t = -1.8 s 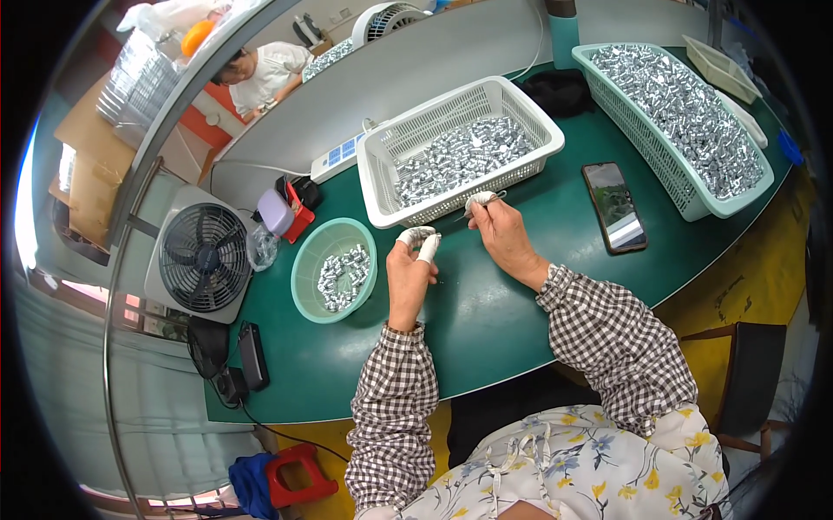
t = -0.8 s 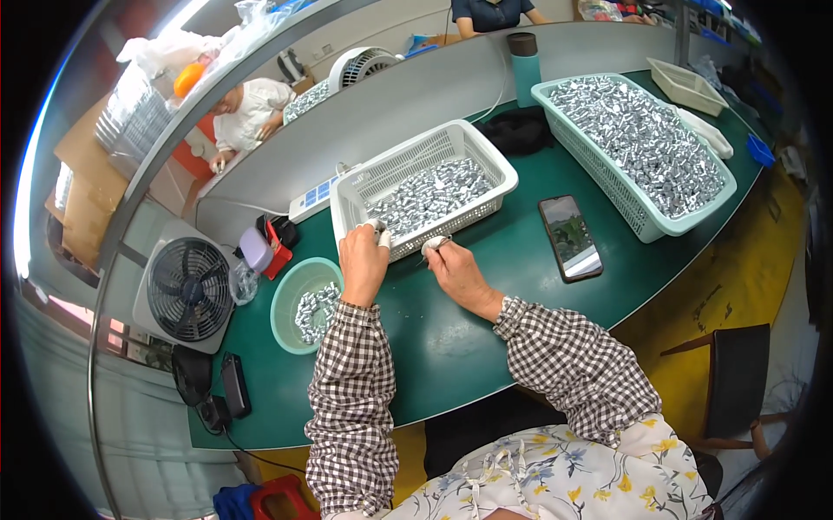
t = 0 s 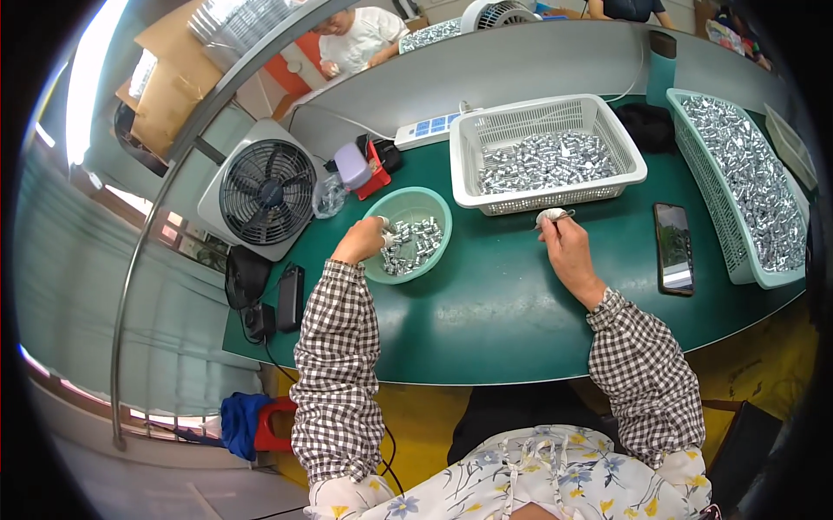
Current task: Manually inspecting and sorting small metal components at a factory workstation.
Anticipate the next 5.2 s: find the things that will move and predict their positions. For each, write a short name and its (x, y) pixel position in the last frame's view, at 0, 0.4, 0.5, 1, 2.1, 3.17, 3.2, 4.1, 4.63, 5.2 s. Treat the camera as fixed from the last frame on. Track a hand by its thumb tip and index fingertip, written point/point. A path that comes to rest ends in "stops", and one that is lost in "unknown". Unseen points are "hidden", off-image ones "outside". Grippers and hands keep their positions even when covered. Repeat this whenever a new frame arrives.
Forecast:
thin metal pick tool: (556, 218) (559, 215) (556, 219) (540, 220) (559, 228) (549, 252) (549, 252) (515, 275) (495, 277) (518, 243)
small silver metal component: hidden hidden hidden hidden (508, 235) (510, 241) (510, 241) (492, 239) (492, 248) (491, 236)
left hand: (391, 239)/(388, 231) (418, 221)/(416, 214) (419, 224)/(420, 219) (408, 226)/(407, 221) (501, 240)/(509, 231) (502, 246)/(518, 235) (502, 246)/(518, 235) (481, 231)/(499, 231) (483, 237)/(494, 252) (480, 234)/(504, 239)
right hand: (543, 222)/(541, 223) (545, 222)/(545, 224) (543, 227)/(544, 228) (531, 224)/(532, 225) (549, 227)/(546, 220) (534, 251)/(534, 244) (533, 251)/(534, 244) (506, 272)/(511, 268) (494, 282)/(506, 280) (505, 241)/(497, 261)

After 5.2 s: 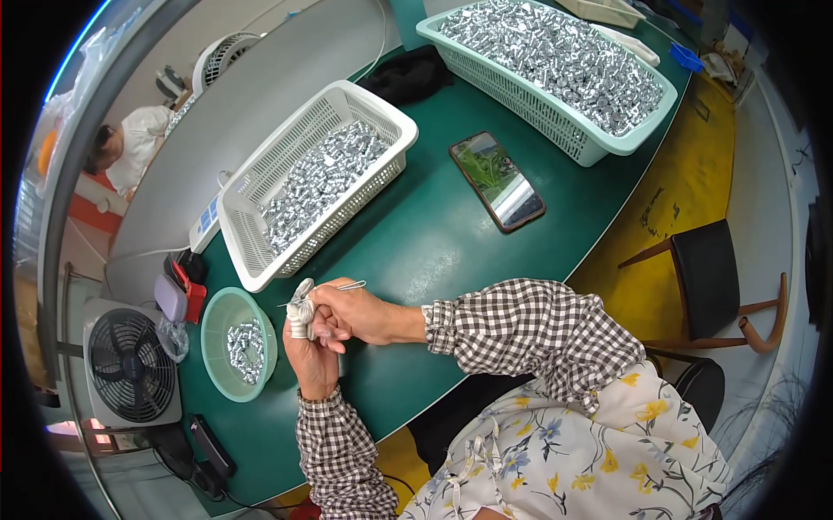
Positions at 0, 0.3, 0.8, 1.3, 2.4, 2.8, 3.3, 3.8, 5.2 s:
thin metal pick tool: (325, 292) (318, 322) (321, 322) (315, 326) (317, 319) (329, 294) (314, 322) (317, 322) (338, 303)
right hand: (311, 299)/(316, 325) (315, 326)/(324, 327) (324, 326)/(332, 321) (321, 333)/(330, 330) (325, 327)/(330, 321) (310, 305)/(319, 320) (325, 328)/(333, 325) (317, 324)/(330, 319) (320, 304)/(332, 317)

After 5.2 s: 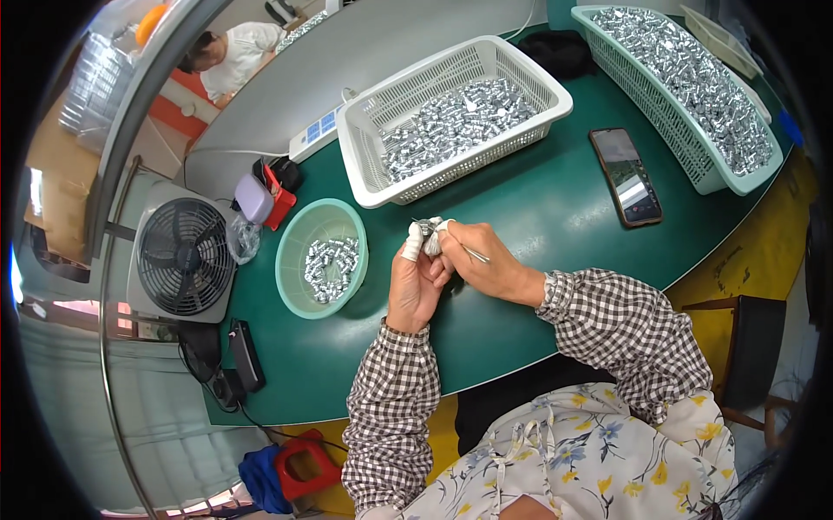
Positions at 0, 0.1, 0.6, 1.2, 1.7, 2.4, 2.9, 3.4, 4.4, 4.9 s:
thin metal pick tool: (458, 243) (461, 233) (462, 227) (437, 254) (442, 272) (476, 216) (458, 225) (466, 213) (469, 243) (470, 244)
small silver metal component: (426, 227) (423, 229) (412, 227) (421, 229) (416, 233) (391, 217) (390, 232) (397, 227) (411, 216) (423, 217)
left hand: (410, 230)/(437, 227) (411, 230)/(438, 227) (398, 232)/(420, 223) (404, 231)/(429, 226) (401, 230)/(419, 225) (400, 225)/(388, 214) (407, 227)/(401, 220) (450, 235)/(448, 223) (416, 224)/(410, 207) (428, 227)/(425, 207)
right hand: (441, 238)/(445, 255) (446, 231)/(443, 254) (451, 224)/(443, 249) (440, 266)/(452, 263) (440, 272)/(454, 272) (468, 213)/(481, 221) (454, 223)/(465, 228) (460, 210)/(470, 217) (463, 245)/(469, 249) (459, 246)/(470, 251)

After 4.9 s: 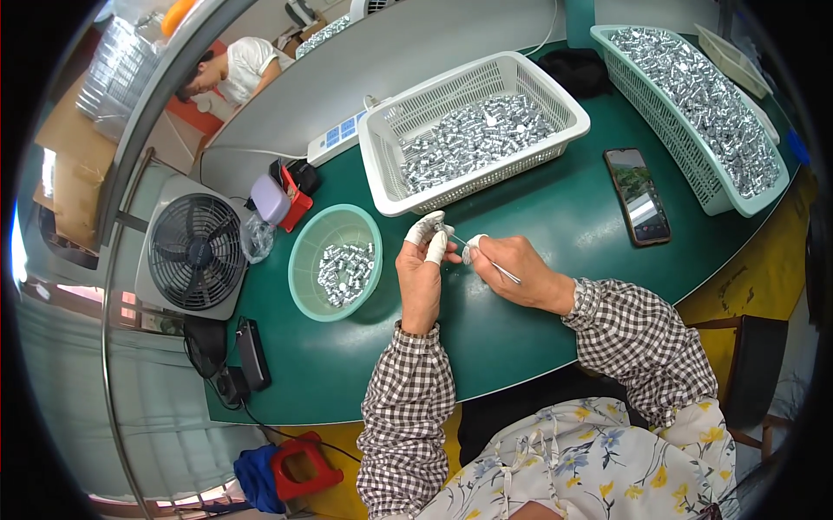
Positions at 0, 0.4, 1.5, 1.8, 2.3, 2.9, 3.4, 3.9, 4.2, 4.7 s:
thin metal pick tool: (484, 256) (484, 257) (480, 265) (471, 275) (470, 261) (477, 247) (452, 270) (459, 270) (449, 267) (444, 269)
small silver metal component: (439, 227) (443, 228) (449, 239) (452, 239) (439, 241) (439, 238) (430, 242) stops
left hand: (443, 238)/(441, 218) (446, 238)/(443, 217) (436, 235)/(461, 238) (439, 236)/(464, 239) (424, 238)/(449, 242) (426, 238)/(451, 236) (410, 240)/(434, 239) (418, 239)/(441, 236) stops
right hand: (474, 258)/(484, 262) (476, 258)/(486, 261) (467, 269)/(479, 270) (469, 277)/(480, 276) (456, 265)/(459, 268) (459, 246)/(460, 269) (451, 275)/(456, 272) stops

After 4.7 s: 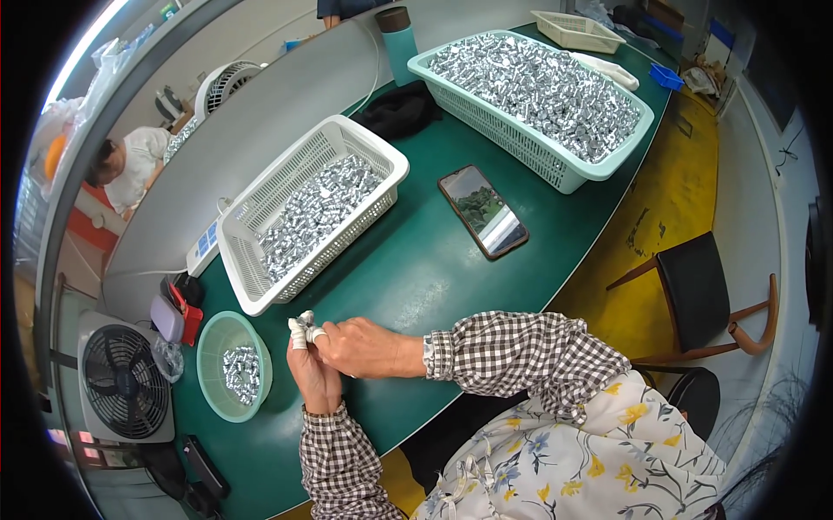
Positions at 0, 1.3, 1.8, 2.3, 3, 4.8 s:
thin metal pick tool: (320, 346) (332, 346) (331, 330) (325, 345) (326, 336) (341, 315)
right hand: (332, 348)/(334, 343) (330, 354)/(341, 347) (333, 343)/(343, 337) (324, 352)/(336, 347) (320, 343)/(331, 341) (328, 323)/(324, 315)

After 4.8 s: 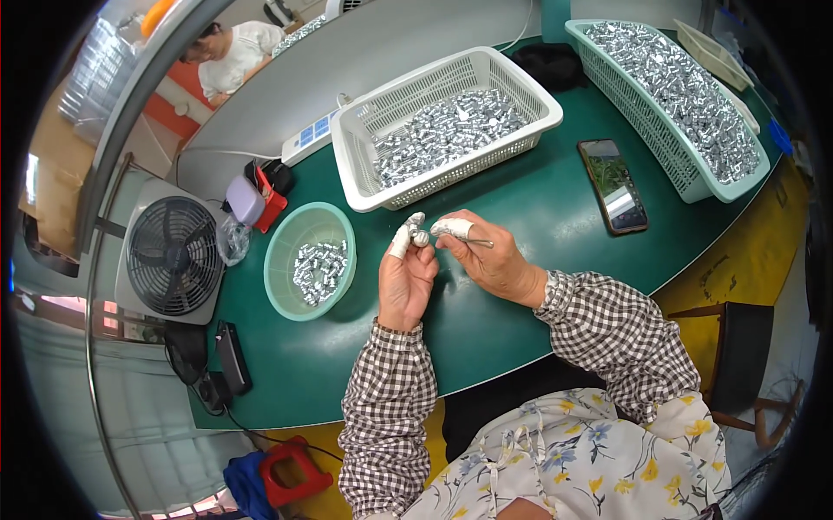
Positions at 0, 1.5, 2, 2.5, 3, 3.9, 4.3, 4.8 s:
thin metal pick tool: (459, 237) (448, 227) (453, 219) (450, 205) (461, 187) (458, 196) (458, 189) (482, 182)
small silver metal component: hidden (418, 233) (421, 234) (418, 236) (416, 238) hidden hidden (385, 168)
right hand: (444, 241)/(442, 231) (435, 240)/(432, 230) (440, 233)/(434, 228) (437, 217)/(436, 221) (462, 181)/(457, 195) (454, 202)/(462, 211) (450, 196)/(460, 207) (471, 179)/(471, 184)

